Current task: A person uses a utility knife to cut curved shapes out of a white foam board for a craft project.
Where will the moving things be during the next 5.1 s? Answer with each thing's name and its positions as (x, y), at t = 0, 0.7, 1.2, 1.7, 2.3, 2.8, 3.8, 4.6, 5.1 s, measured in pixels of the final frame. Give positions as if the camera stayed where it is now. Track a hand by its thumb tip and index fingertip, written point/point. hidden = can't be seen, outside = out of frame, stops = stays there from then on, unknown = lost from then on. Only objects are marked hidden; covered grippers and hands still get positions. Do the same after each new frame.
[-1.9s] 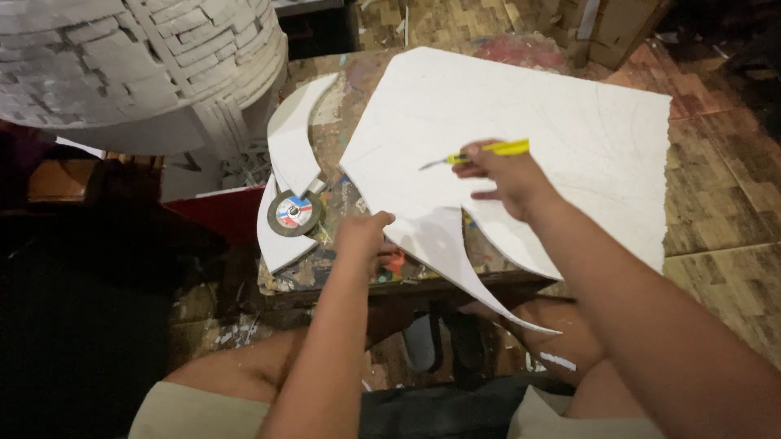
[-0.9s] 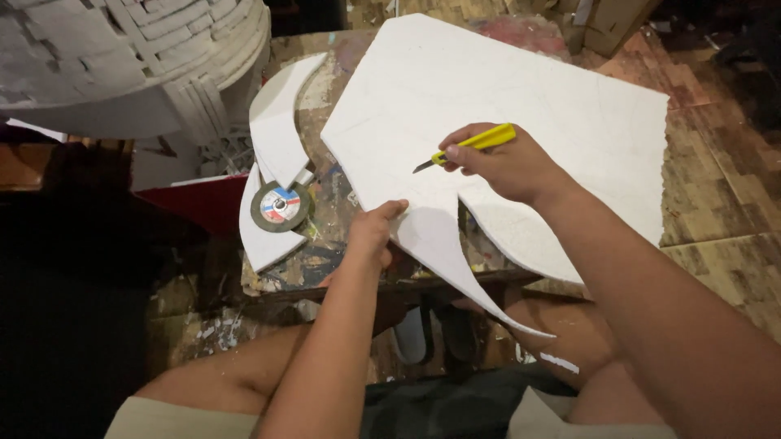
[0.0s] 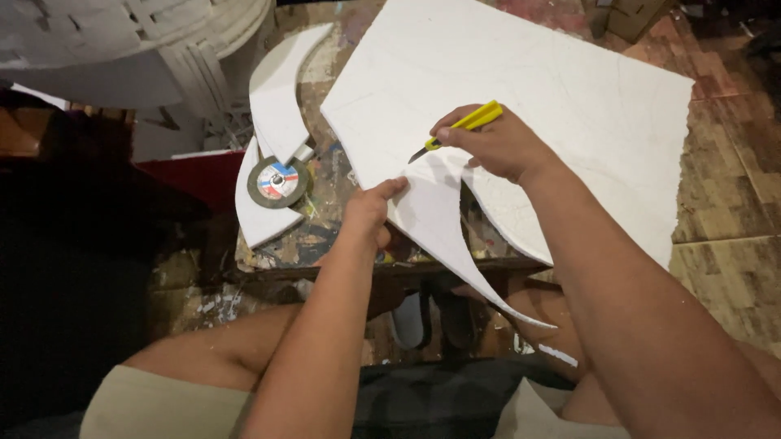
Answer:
yellow utility knife: (456, 129) (451, 132) (452, 132) (449, 136) (437, 136) (437, 136) (428, 150) stops
right hand: (439, 133)/(433, 131) (435, 142)/(425, 139) (434, 139)/(426, 137) (432, 146)/(424, 144) (425, 143)/(424, 156) (423, 145)/(424, 156) (412, 161)/(412, 164) (418, 159)/(416, 166) (424, 157)/(423, 167)

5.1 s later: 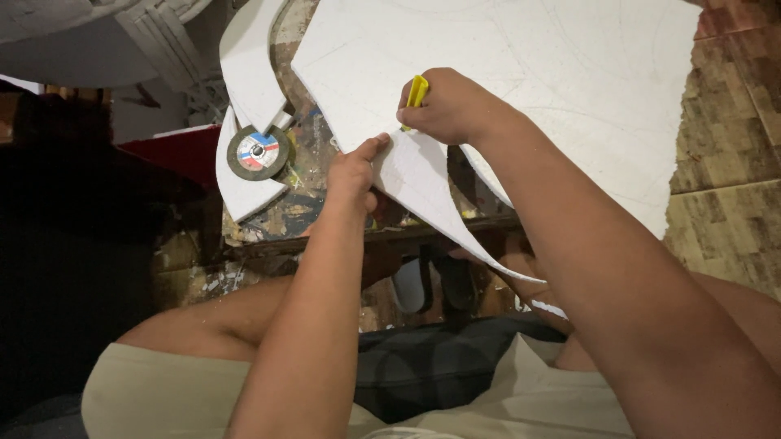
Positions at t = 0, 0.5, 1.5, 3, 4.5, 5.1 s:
yellow utility knife: (414, 101) (416, 101) (418, 100) (383, 71) (395, 88) (398, 97)
large white foam board: (508, 69) (507, 68) (502, 71) (492, 55) (522, 105) (514, 116)
left hand: (387, 135)/(370, 152) (388, 134)/(374, 149) (386, 135)/(367, 152) (363, 116)/(361, 130) (370, 131)/(364, 137) (366, 132)/(360, 140)
right hand: (405, 113)/(404, 124) (408, 111)/(406, 125) (408, 112)/(408, 119) (372, 79)/(370, 89) (392, 93)/(384, 102) (393, 101)/(386, 115)

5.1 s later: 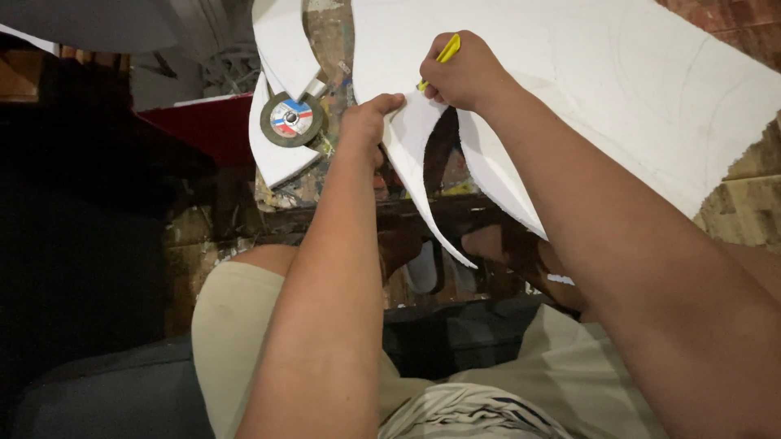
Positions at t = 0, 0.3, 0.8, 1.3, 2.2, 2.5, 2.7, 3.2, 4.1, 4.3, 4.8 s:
yellow utility knife: (439, 62) (441, 65) (442, 71) (444, 74) (443, 79) (443, 76) (443, 80) (448, 85) (452, 87) (452, 81) (446, 83)
right hand: (434, 67)/(426, 80) (437, 73)/(429, 82) (435, 76)/(431, 87) (438, 80)/(431, 89) (439, 84)/(432, 93) (437, 84)/(430, 92) (436, 85)/(433, 94) (439, 89)/(435, 98) (446, 94)/(439, 102) (447, 90)/(439, 99) (442, 93)/(434, 104)

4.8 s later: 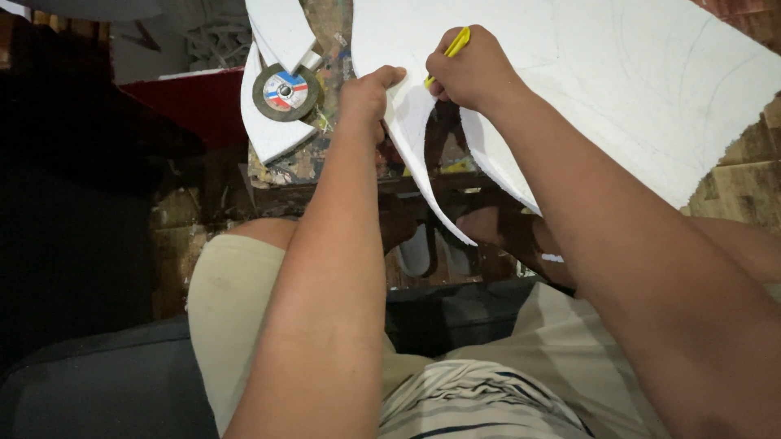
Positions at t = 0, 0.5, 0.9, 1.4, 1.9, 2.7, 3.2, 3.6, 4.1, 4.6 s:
yellow utility knife: (448, 55) (450, 64) (454, 65) (457, 70) (458, 64) (450, 72) (456, 74) stops
right hand: (443, 66)/(434, 77) (442, 72)/(435, 82) (447, 73)/(438, 82) (447, 77)/(442, 86) (450, 72)/(443, 78) (443, 81)/(437, 87) (449, 82)/(441, 90) (449, 81)/(442, 90) (452, 83)/(448, 91) (451, 86)/(442, 94)

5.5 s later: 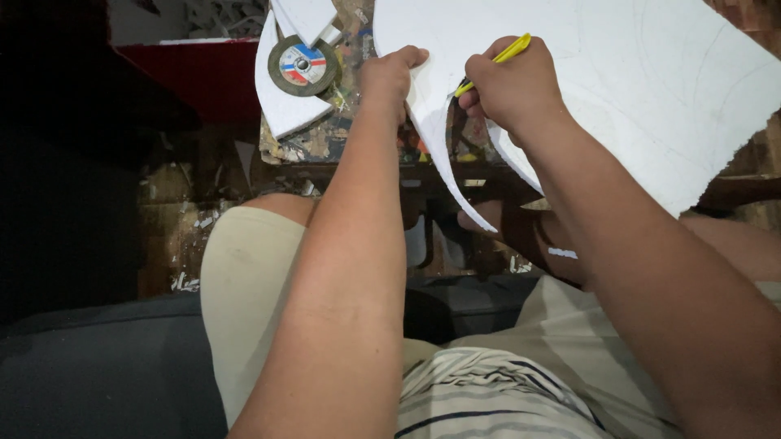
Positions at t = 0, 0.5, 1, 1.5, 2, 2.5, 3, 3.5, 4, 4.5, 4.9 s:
yellow utility knife: (492, 65) (486, 67) (480, 71) (484, 72) (485, 72) (489, 74) (481, 81) (479, 83) (475, 87) (488, 57) (494, 60)
large white foam board: (571, 57) (572, 59) (569, 58) (568, 57) (570, 57) (568, 60) (567, 65) (568, 62) (566, 57) (571, 35) (549, 11)
left hand: (424, 55)/(408, 68) (424, 53)/(408, 68) (424, 53)/(407, 69) (424, 55)/(406, 69) (424, 54)/(407, 65) (423, 53)/(407, 67) (425, 53)/(408, 66) (425, 54)/(407, 66) (425, 48)/(402, 69) (438, 70)/(434, 74) (438, 67)/(431, 69)
right hand: (482, 68)/(483, 67) (475, 73)/(478, 80) (468, 79)/(467, 86) (475, 80)/(472, 91) (475, 80)/(468, 90) (478, 80)/(476, 83) (470, 86)/(468, 94) (468, 91)/(465, 97) (465, 96)/(461, 98) (477, 67)/(470, 75) (478, 66)/(472, 77)

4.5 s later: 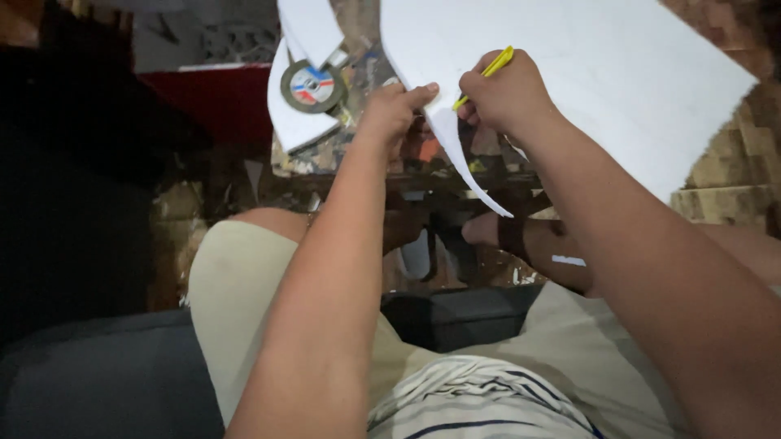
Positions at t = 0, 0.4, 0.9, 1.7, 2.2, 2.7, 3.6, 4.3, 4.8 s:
yellow utility knife: (483, 77) (489, 79) (477, 87) (477, 91) (481, 95) (485, 94) (481, 102) stops
large white foam board: (559, 56) (539, 35) (536, 57) (533, 68) (533, 76) stops
left hand: (438, 89)/(434, 93) (437, 87)/(432, 89) (434, 110)/(427, 119) (437, 108)/(428, 118) (439, 108)/(425, 123) stops
right hand: (474, 85)/(467, 93) (474, 85)/(469, 95) (466, 93)/(459, 102) (471, 101)/(461, 110) (474, 105)/(463, 114) (476, 104)/(468, 112) (473, 111)/(468, 116) (472, 112)/(464, 120) (468, 113)/(463, 122)

